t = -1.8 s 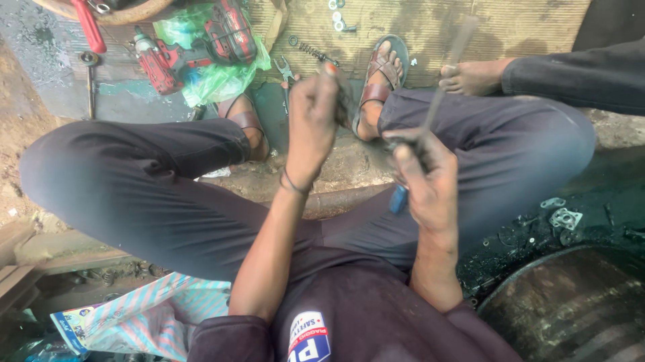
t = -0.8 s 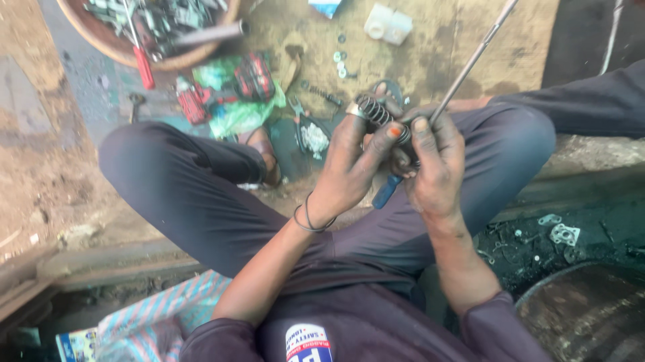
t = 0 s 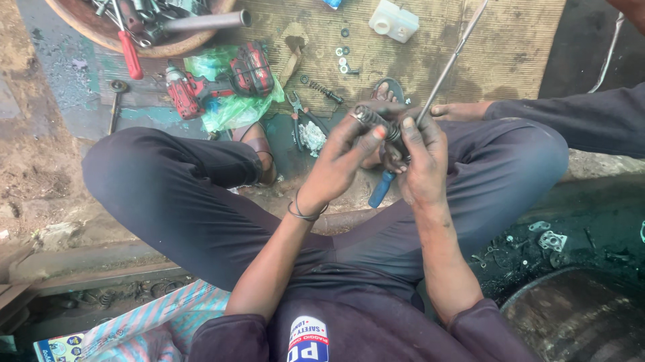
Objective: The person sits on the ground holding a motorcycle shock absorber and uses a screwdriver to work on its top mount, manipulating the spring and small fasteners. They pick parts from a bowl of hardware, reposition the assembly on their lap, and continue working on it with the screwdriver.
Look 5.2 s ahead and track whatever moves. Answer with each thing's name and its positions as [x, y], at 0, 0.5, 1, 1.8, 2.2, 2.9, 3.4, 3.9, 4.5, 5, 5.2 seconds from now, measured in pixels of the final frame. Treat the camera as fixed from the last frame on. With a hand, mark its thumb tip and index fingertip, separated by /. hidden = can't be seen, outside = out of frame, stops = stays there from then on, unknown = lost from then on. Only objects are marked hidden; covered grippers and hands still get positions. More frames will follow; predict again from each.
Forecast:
blue-handled screwdriver: [429, 103] [427, 107] [409, 108] [419, 113] [410, 119] [394, 112] [293, 86] [313, 113] [322, 121] stops
metal piston rod with coil spring: [388, 134] [384, 129] [367, 128] [366, 130] [364, 139] [349, 161] [297, 165] [265, 153] [264, 159] [280, 117] [280, 114]
small dark screwdriver bit: [354, 72] [354, 72] [354, 72] [354, 72] [354, 72] [354, 72] [354, 72] [354, 72] [359, 71] [348, 91] [320, 152]
left hand: [379, 130]/[393, 108] [352, 120]/[356, 77] [354, 115]/[341, 90] [364, 123]/[353, 100] [361, 131]/[350, 115] [318, 113]/[346, 129] [298, 136]/[308, 117] [250, 128]/[260, 124] [243, 137]/[255, 132] [255, 95]/[273, 97] [250, 97]/[266, 93]
right hand: [409, 120]/[398, 122] [406, 124]/[400, 128] [385, 139]/[384, 130] [384, 144]/[392, 137] [381, 151]/[383, 140] [374, 136]/[364, 145] [305, 95]/[310, 96] [312, 111]/[318, 114] [361, 66]/[361, 59] [344, 104]/[347, 92] [322, 161]/[325, 149]

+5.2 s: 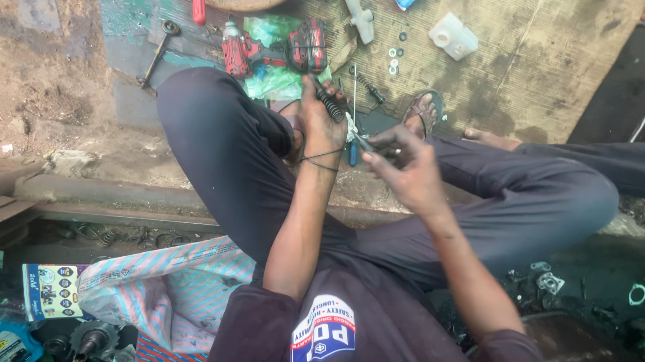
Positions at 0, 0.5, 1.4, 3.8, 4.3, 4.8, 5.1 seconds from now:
metal piston rod with coil spring: [326, 99] [342, 95] [312, 102] [355, 94] [327, 87] [308, 85] [305, 85]
long green-handled screwdriver: hidden hidden hidden hidden [422, 167] [363, 221] [394, 193]
small dark screwdriver bit: [367, 145] [360, 132] [367, 127] hidden hidden [376, 137] [376, 137]
left hand: [303, 74]/[319, 75] [325, 67]/[336, 64] [287, 74]/[301, 62] [332, 72]/[344, 73] [305, 62]/[319, 65] [282, 54]/[300, 56] [280, 53]/[297, 55]
right hand: [368, 153]/[374, 143] [345, 138]/[362, 118] [335, 120]/[338, 114] unknown

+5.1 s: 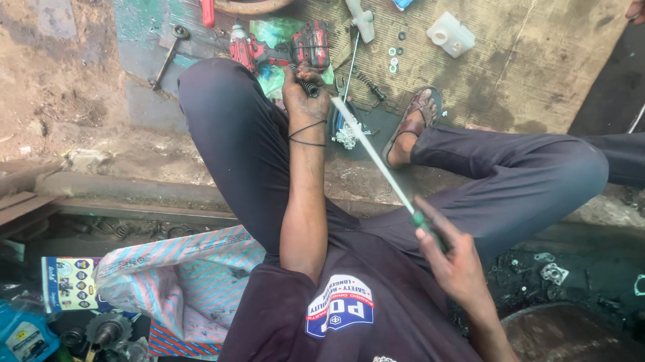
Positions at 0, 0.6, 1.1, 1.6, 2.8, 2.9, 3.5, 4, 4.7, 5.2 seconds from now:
metal piston rod with coil spring: [306, 84] [306, 84] [301, 79] [303, 78] [293, 96] [293, 96] [288, 90] [296, 79] [294, 71] [297, 66]
long green-handled screwdriver: [393, 183] [384, 170] [367, 169] [373, 179] [372, 180] [371, 178] [374, 172] [369, 178] [353, 176] [350, 172]
left hand: [282, 54]/[298, 56] [275, 53]/[289, 55] [281, 52]/[277, 49] [287, 47]/[282, 39] [270, 66]/[279, 74] [269, 67]/[278, 73] [265, 63]/[272, 58] [277, 50]/[282, 52] [279, 40]/[280, 40] [285, 41]/[286, 34]
right hand: [422, 234]/[417, 209] [412, 215]/[413, 188] [393, 221]/[391, 192] [401, 222]/[391, 200] [432, 277]/[417, 228] [429, 277]/[415, 225] [414, 228]/[409, 206] [386, 222]/[392, 195] [368, 215]/[371, 193] [365, 221]/[369, 197]

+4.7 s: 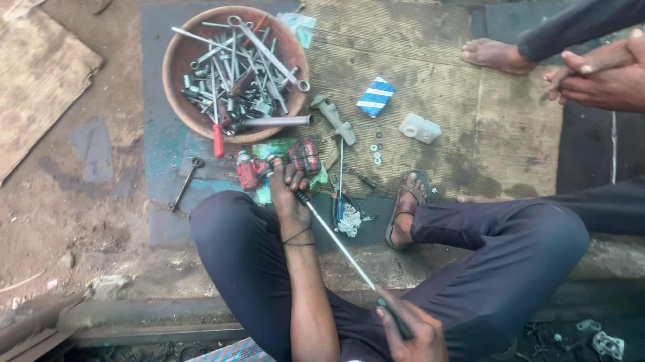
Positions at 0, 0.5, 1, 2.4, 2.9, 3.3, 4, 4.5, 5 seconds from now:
metal piston rod with coil spring: [292, 183] [294, 179] [293, 179] [290, 182] [290, 180] [297, 183] [304, 183] [318, 180] [332, 186]
long green-handled screwdriver: [360, 270] [356, 269] [348, 274] [346, 277] [346, 271] [357, 274] [359, 285] [357, 307] [364, 299]
left hand: [277, 162]/[278, 161] [281, 162]/[282, 155] [282, 162]/[281, 154] [279, 164]/[275, 154] [281, 164]/[274, 152] [286, 166]/[290, 162] [293, 169]/[299, 169] [305, 170]/[311, 183] [323, 173]/[331, 176]
right hand: [383, 311]/[381, 287] [380, 319]/[379, 292] [373, 327]/[372, 301] [368, 326]/[368, 300] [369, 324]/[370, 298] [381, 324]/[380, 297] [384, 335]/[381, 311] [393, 358]/[367, 356] [393, 345]/[373, 359]

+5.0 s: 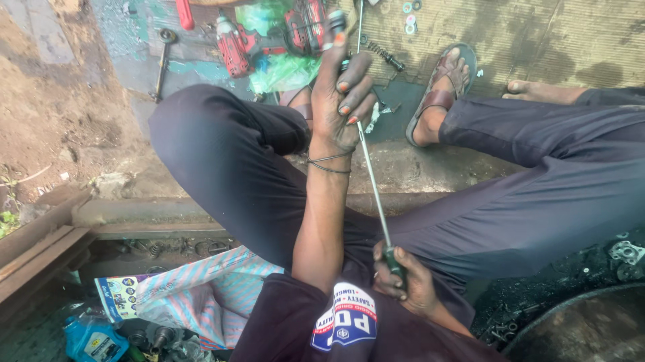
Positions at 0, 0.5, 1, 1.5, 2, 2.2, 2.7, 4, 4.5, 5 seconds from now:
metal piston rod with coil spring: [346, 66] [398, 119] [400, 151] [407, 153] stops
long green-handled screwdriver: [377, 201] [428, 184] [433, 181] [433, 175] [430, 165] [427, 163] [424, 164] [433, 164] [429, 162] [439, 165]
left hand: [333, 45]/[344, 51] [399, 95]/[396, 94] [398, 127]/[405, 126] [396, 134]/[407, 133] [395, 136]/[408, 134] [395, 136]/[407, 134] [394, 137]/[406, 135] [395, 133]/[402, 131] stops
right hand: [402, 247]/[380, 257] [441, 219]/[445, 205] [453, 214]/[455, 191] [450, 204]/[451, 185] [451, 193]/[449, 172] [448, 194]/[444, 172] [441, 194]/[439, 174] [451, 190]/[447, 170] [448, 190]/[442, 170] [455, 184]/[454, 169]

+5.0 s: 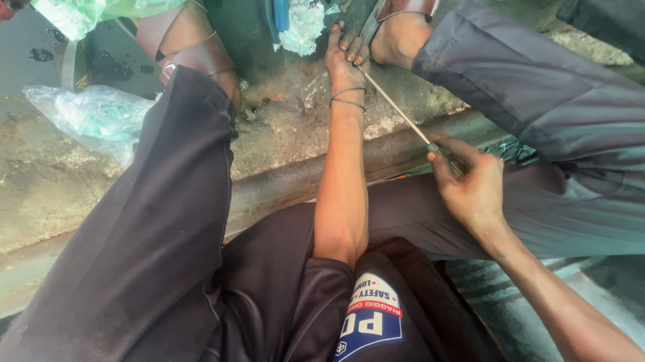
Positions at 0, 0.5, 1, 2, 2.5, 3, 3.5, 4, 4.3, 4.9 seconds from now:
long green-handled screwdriver: [413, 127] [406, 137] [415, 129] [409, 132] [406, 126] [401, 128] [398, 125] [400, 122] [406, 122] [411, 117]
right hand: [432, 156]/[431, 134] [433, 168]/[418, 161] [436, 165]/[436, 146] [445, 189]/[424, 152] [442, 188]/[425, 151] [439, 190]/[418, 155] [435, 186]/[415, 150] [429, 181]/[416, 147] [425, 164]/[423, 141] [436, 143]/[427, 132]

